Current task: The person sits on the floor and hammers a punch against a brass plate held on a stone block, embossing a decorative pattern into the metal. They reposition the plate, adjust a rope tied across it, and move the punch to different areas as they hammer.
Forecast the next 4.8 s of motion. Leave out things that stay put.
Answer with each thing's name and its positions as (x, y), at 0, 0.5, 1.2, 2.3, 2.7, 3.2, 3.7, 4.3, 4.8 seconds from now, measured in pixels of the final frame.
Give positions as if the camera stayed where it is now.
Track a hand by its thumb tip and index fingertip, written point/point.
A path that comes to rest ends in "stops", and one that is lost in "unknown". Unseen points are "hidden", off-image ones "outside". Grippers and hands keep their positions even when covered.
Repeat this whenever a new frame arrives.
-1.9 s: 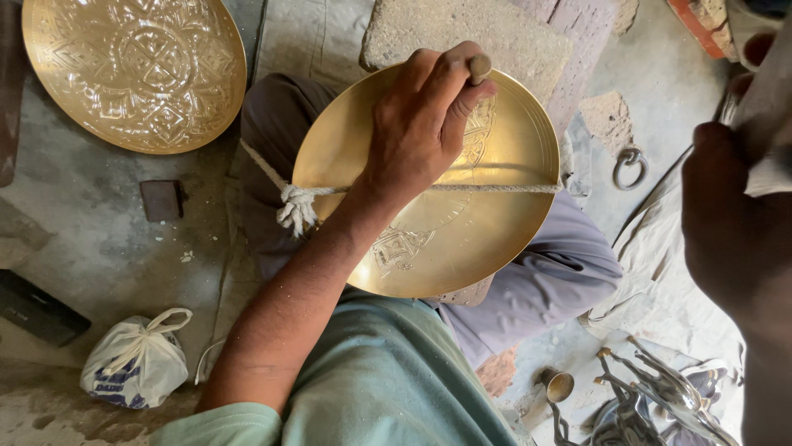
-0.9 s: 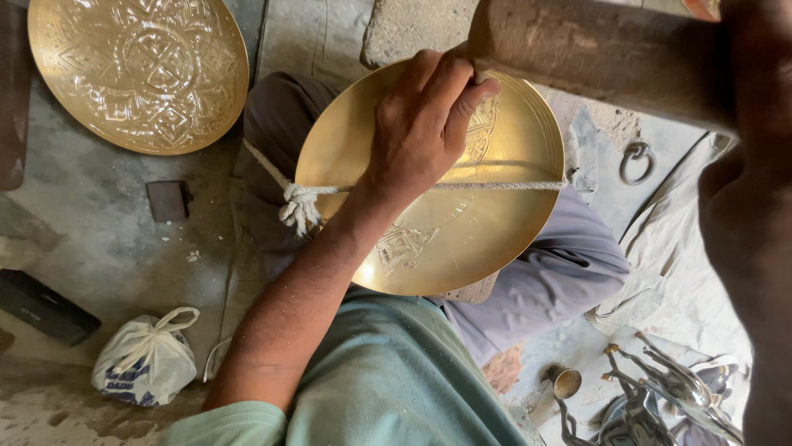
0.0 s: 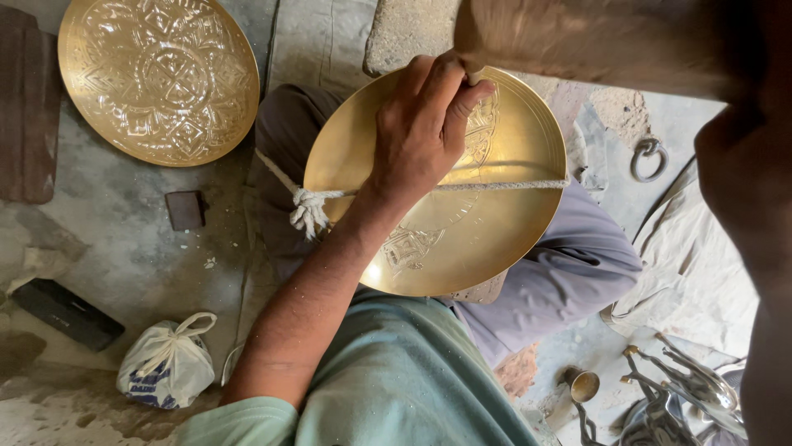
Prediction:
metal punch: (471, 74) (468, 79) (469, 76) (462, 80) (457, 78) (452, 82) (448, 85) (447, 80) (443, 86)
wooden mallet stick: (619, 40) (613, 48) (753, 56) (596, 63) (579, 62) (558, 60) (566, 66) (545, 55) (566, 64)
left hand: (486, 84)/(470, 67) (486, 81)/(470, 65) (489, 84)/(470, 70) (485, 84)/(463, 66) (482, 87)/(463, 69) (478, 87)/(453, 83) (474, 90)/(450, 77) (469, 91)/(444, 88) (467, 91)/(445, 77)
right hand: (744, 99)/(753, 70) (743, 94)/(749, 62) (726, 111)/(724, 81) (712, 129)/(708, 99) (708, 127)/(703, 99) (706, 130)/(700, 101) (703, 134)/(695, 104) (700, 129)/(691, 101) (700, 130)/(690, 101)

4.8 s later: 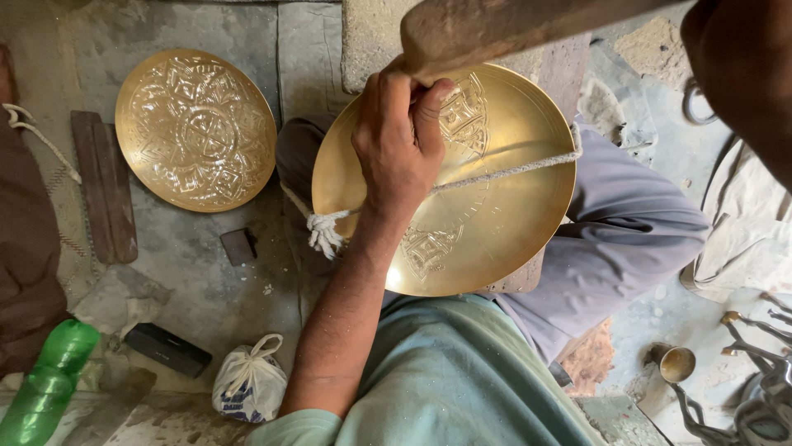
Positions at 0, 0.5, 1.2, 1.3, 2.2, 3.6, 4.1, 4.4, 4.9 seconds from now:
metal punch: (423, 82) (418, 76) (419, 77) (419, 80) (459, 65) (493, 64) (489, 59) (481, 63) (479, 54)
wooden mallet stick: (557, 20) outside (540, 8) (549, 10) (636, 213) (629, 65) (630, 52) (624, 48) (720, 43)
left hand: (448, 80)/(424, 72) (442, 82)/(420, 75) (443, 84)/(422, 77) (444, 83)/(419, 91) (470, 79)/(470, 38) (481, 72)/(498, 43) (484, 69)/(492, 44) (491, 67)/(498, 28) (485, 67)/(475, 22)
right hand: (736, 51)/(712, 21) (730, 51)/(705, 24) (722, 50)/(693, 21) (722, 47)/(693, 17) (598, 244)/(623, 237) (709, 109)/(702, 50) (725, 115)/(740, 42) (746, 109)/(772, 40) (754, 104)/(744, 56)

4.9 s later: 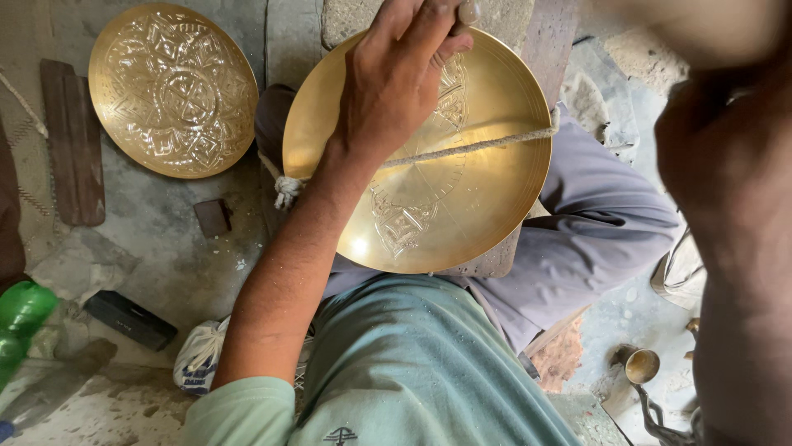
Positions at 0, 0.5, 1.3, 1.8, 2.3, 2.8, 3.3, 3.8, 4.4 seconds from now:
metal punch: (463, 21) (454, 23) (425, 51) (448, 37) (439, 28) (420, 59) (436, 35) (441, 24) (425, 27)
wooden mallet stick: (699, 27) (635, 24) (586, 24) (605, 20) (612, 26) (587, 40) outside outside (682, 51)
left hand: (469, 37)/outside (466, 35)/outside (452, 42)/(437, 11) (469, 46)/(449, 1) (463, 37)/outside (448, 47)/(425, 16) (460, 46)/(436, 19) (467, 37)/(443, 2) (461, 24)/outside
right hand: (728, 92)/(721, 41) (722, 99)/(728, 51) (740, 95)/(724, 87) (733, 101)/(718, 96) (748, 118)/(728, 120) (751, 118)/(730, 113) (737, 87)/(725, 71) (737, 80)/(731, 49) (706, 103)/(709, 57)

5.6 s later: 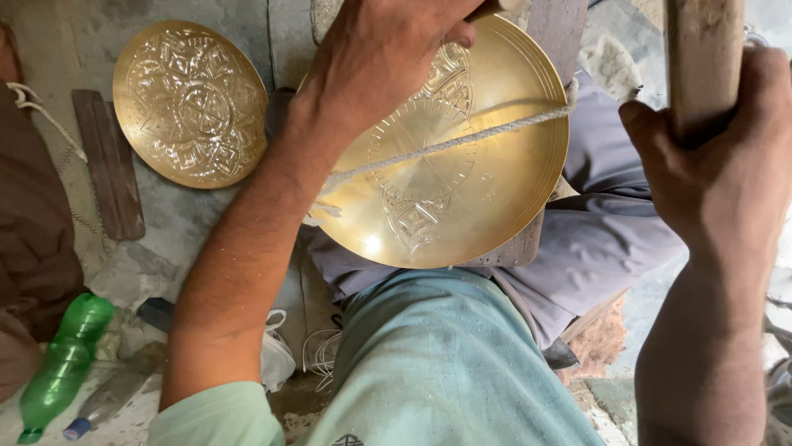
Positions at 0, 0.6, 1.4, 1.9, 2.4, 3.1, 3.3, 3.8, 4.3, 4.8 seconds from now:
metal punch: (485, 9) (507, 11) (487, 10) (480, 12) (390, 1) (405, 19) (392, 12) (395, 12) (152, 145) (249, 198)
wooden mallet stick: (705, 74) (698, 78) (610, 51) (610, 50) (707, 34) outside outside (658, 105) (668, 205) (514, 311)
left hand: (461, 22)/(473, 5) (455, 18)/outside (449, 36)/(473, 2) (438, 22)/(463, 9) (417, 20)/outside (422, 31)/(397, 2) (416, 31)/outside (419, 31)/(391, 13) (181, 135)/(146, 130) (269, 199)/(249, 178)
right hand: (650, 132)/(714, 100) (654, 133)/(727, 60) (673, 126)/(710, 63) (666, 135)/(675, 70) (678, 102)/(707, 87) (699, 45)/(702, 28) (703, 48)/(705, 28) (713, 33)/(709, 9) (622, 235)/(651, 223) (544, 261)/(552, 243)

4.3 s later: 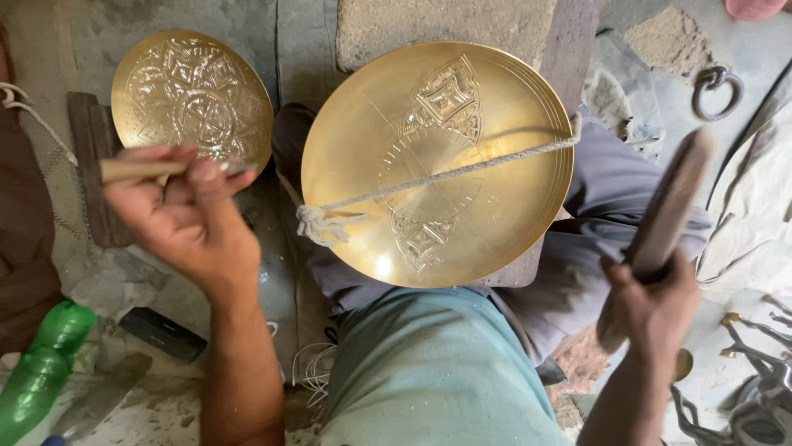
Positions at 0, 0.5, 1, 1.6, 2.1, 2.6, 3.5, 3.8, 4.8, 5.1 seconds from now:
partly engraved brass plate: (437, 164) (437, 164) (438, 174) (482, 177) (483, 173) (472, 168) (474, 175) (474, 183) stops
metal punch: (173, 168) (258, 217) (259, 221) (252, 177) hidden hidden (324, 236) (341, 260) (435, 215) (493, 198)
wooden mallet stick: (656, 235) (513, 332) (513, 332) (513, 332) (513, 332) (513, 332) (513, 332) (513, 332) (542, 317) (672, 294)
white knotted rope: (439, 177) (439, 177) (421, 154) (434, 112) (487, 167) stops
left hand: (204, 159)/(167, 154) (278, 219)/(259, 197) (294, 219)/(282, 200) (288, 170)/(278, 152) unknown
right hand: (613, 261)/(639, 250) (542, 285)/(549, 267) (548, 224)/(543, 220) (618, 188)/(608, 182) (609, 195)/(588, 209) (613, 183)/(595, 169) (674, 85)/(643, 95) (646, 205)/(627, 198) (546, 339)/(563, 287) (655, 364)/(691, 305)

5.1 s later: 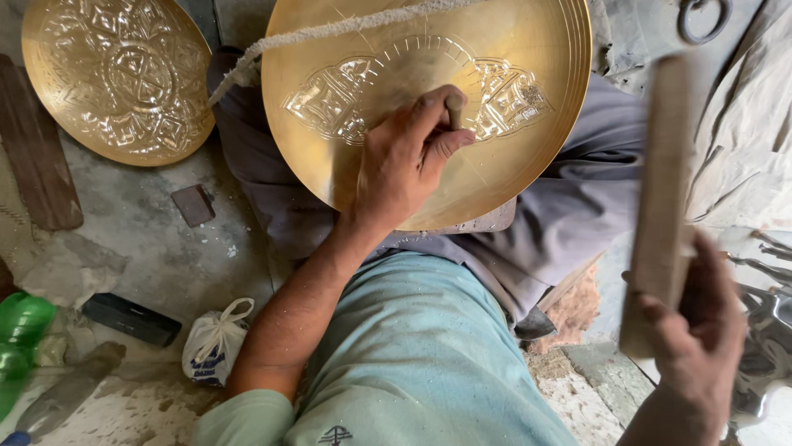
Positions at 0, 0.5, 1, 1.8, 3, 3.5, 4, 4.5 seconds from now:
metal punch: (454, 115) (460, 115) (460, 122) (463, 133) (476, 150) (491, 174) (440, 151) (448, 157)
wooden mallet stick: (660, 208) (634, 78) (631, 83) (599, 111) (686, 144) (598, 198) (654, 154) (577, 130)
left hand: (474, 133)/(460, 95) (472, 134)/(460, 106) (472, 141)/(462, 111) (475, 151)/(464, 120) (479, 170)/(483, 134) (483, 184)/(499, 163) (461, 168)/(439, 145) (462, 172)/(445, 151)
right hand: (643, 292)/(681, 225) (669, 123)/(682, 76) (680, 116)/(681, 81) (683, 130)/(691, 68) (666, 196)/(660, 146) (633, 232)/(644, 206) (648, 196)/(671, 162) (650, 143)/(634, 110)

